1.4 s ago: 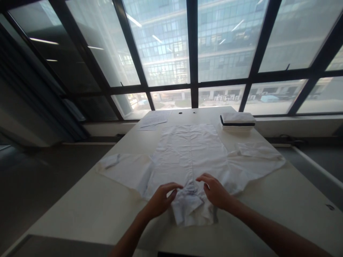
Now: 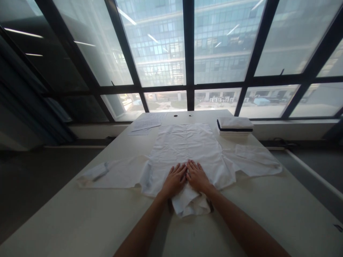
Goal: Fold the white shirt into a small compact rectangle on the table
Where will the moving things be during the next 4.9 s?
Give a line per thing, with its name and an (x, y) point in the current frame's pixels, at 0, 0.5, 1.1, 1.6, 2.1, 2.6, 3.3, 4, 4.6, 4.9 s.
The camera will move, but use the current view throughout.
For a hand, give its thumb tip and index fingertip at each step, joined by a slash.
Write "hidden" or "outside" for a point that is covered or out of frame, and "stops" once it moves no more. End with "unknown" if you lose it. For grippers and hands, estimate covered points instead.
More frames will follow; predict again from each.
right hand: (187, 174)/(186, 163) (186, 172)/(186, 162) (195, 165)/(197, 156) (208, 159)/(210, 152) (210, 161)/(212, 154) (211, 162)/(212, 156) (211, 163)/(212, 156) (211, 163)/(212, 156) (212, 163)/(213, 157) (197, 166)/(195, 158)

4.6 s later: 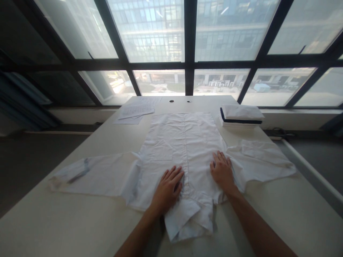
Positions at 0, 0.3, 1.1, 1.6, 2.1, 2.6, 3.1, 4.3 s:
right hand: (214, 162)/(214, 153) (196, 165)/(194, 156) (212, 161)/(213, 151) (206, 164)/(205, 153) (204, 164)/(204, 153) (210, 159)/(211, 150) (200, 166)/(197, 155) (199, 169)/(198, 158)

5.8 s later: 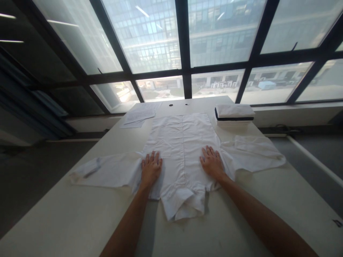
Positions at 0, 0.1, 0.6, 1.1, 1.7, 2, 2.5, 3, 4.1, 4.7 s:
left hand: (160, 160)/(158, 153) (160, 160)/(158, 153) (159, 172)/(156, 163) (186, 157)/(185, 149) (183, 157)/(184, 149) (184, 160)/(185, 150) (184, 158)/(184, 149) (184, 158)/(184, 149) (183, 158)/(182, 150) (186, 155)/(185, 147)
right hand: (202, 157)/(203, 149) (202, 158)/(203, 148) (205, 169)/(206, 158) (205, 169)/(206, 157) (203, 164)/(202, 155) (180, 152)/(179, 146) (190, 148)/(192, 141) (204, 143)/(207, 137) stops

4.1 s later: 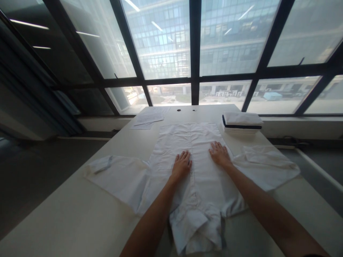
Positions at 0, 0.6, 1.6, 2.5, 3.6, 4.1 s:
left hand: (190, 161)/(190, 153) (194, 158)/(193, 150) (164, 161)/(163, 154) (187, 154)/(188, 147) (160, 152)/(158, 146) (185, 141)/(185, 134)
right hand: (210, 150)/(211, 143) (212, 149)/(214, 143) (213, 155)/(214, 147) (189, 154)/(187, 146) (209, 146)/(210, 140) (196, 143)/(194, 137)

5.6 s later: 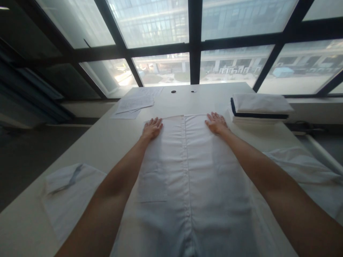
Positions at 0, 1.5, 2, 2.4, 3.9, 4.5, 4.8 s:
white long-sleeved shirt: (188, 181) (188, 181) (188, 181) (188, 181) (190, 176) (199, 211) (194, 190)
left hand: (162, 124)/(161, 119) (183, 185)/(182, 168) (172, 170)/(169, 156) (172, 165)/(169, 152) (171, 163)/(170, 152) (229, 197)/(226, 182) (226, 185)/(226, 185)
right hand: (206, 120)/(208, 115) (197, 174)/(198, 158) (207, 157)/(209, 144) (211, 152)/(212, 141) (287, 162)/(282, 162) (280, 173)/(269, 174) (224, 207)/(216, 201)

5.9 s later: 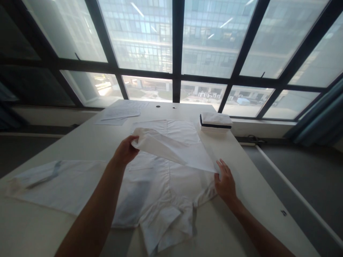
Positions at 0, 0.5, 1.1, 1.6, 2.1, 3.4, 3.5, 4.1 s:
right hand: (217, 173)/(216, 161) (212, 174)/(212, 164) (204, 181)/(201, 170) (201, 149)/(201, 150) (202, 147)/(203, 149) (198, 150)/(196, 144) (188, 157)/(187, 148) (201, 154)/(203, 148)

